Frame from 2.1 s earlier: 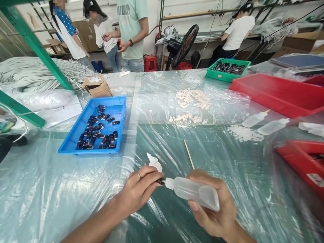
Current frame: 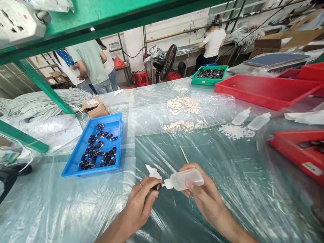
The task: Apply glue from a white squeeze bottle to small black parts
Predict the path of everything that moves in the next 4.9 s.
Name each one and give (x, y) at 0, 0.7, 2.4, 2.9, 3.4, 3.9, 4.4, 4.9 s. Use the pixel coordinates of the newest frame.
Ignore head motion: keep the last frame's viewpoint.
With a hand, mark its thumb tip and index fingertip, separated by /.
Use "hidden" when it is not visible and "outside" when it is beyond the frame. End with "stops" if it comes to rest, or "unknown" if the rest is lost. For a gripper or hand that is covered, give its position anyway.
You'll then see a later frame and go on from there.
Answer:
white squeeze glue bottle: (185, 180) (185, 191) hidden hidden (185, 184) stops
right hand: (186, 183)/(182, 175) (180, 198)/(181, 185) unknown

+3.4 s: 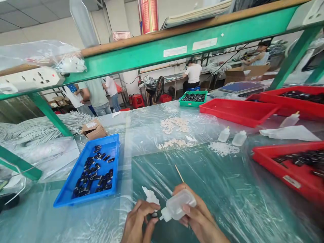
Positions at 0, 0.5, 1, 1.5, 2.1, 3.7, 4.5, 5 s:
white squeeze glue bottle: (179, 205) (181, 205) (181, 204) (181, 203) (181, 204) (180, 219) stops
small black part: (154, 215) (154, 215) (154, 216) (155, 217) (153, 217) (157, 219) (158, 220) (159, 219)
left hand: (155, 214)/(156, 212) (155, 216)/(156, 216) (156, 215)/(155, 216) (155, 217)/(156, 218) (156, 218)/(156, 215) (157, 218)/(158, 217) stops
right hand: (184, 205)/(177, 200) (186, 206)/(178, 201) (186, 204)/(178, 198) (184, 205)/(177, 199) (184, 207)/(179, 199) (179, 229)/(178, 207) (177, 230)/(178, 210) (181, 230)/(180, 210)

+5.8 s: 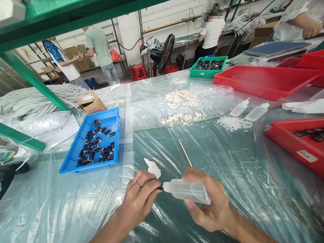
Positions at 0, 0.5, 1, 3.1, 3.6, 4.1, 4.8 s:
white squeeze glue bottle: (188, 190) (188, 188) (195, 141) (191, 141) stops
small black part: (160, 188) (159, 184) hidden hidden (155, 184) (158, 187) (142, 178)
small white insert: hidden hidden hidden (170, 171) (161, 184) (160, 185) hidden
right hand: (180, 197)/(182, 181) (183, 194)/(185, 180) (196, 145)/(187, 137) (174, 172)/(173, 171) (165, 186)/(162, 182) (166, 192)/(161, 193) (187, 159)/(180, 151)

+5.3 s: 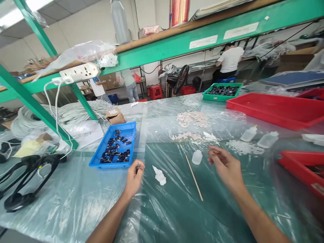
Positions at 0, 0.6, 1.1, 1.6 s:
small black part: (137, 168) (143, 174) (147, 182) (155, 188)
left hand: (142, 167)/(142, 171) (149, 175)/(148, 174) (152, 183)/(153, 178) (160, 188)/(158, 185)
right hand: (211, 152)/(208, 146) (244, 143)/(245, 142) unknown

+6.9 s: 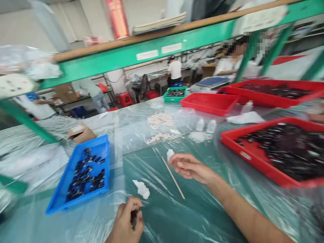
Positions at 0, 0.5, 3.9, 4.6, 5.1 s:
small black part: hidden hidden (255, 132) (160, 196) (151, 194)
right hand: (177, 165)/(169, 163) (188, 142)/(183, 145) (246, 133)/(248, 136) (166, 192)/(163, 189) (176, 161)/(172, 151)

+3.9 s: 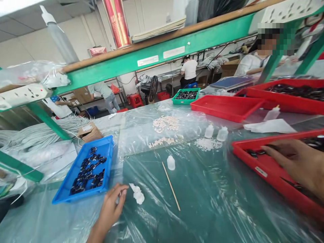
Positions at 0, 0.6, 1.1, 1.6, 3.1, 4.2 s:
white squeeze glue bottle: (171, 163) (171, 163) (171, 163) (170, 164) (167, 169) (165, 184)
small black part: (271, 148) (151, 204) (146, 199) (151, 200) hidden (144, 195)
left hand: (126, 191)/(130, 188) (152, 207)/(155, 201) (148, 203)/(149, 201) (154, 203)/(154, 203) unknown
right hand: (259, 148)/(263, 152) (155, 201)/(152, 198) (176, 170)/(173, 158) (170, 170)/(169, 162) (170, 175)/(166, 168) (167, 188)/(162, 178)

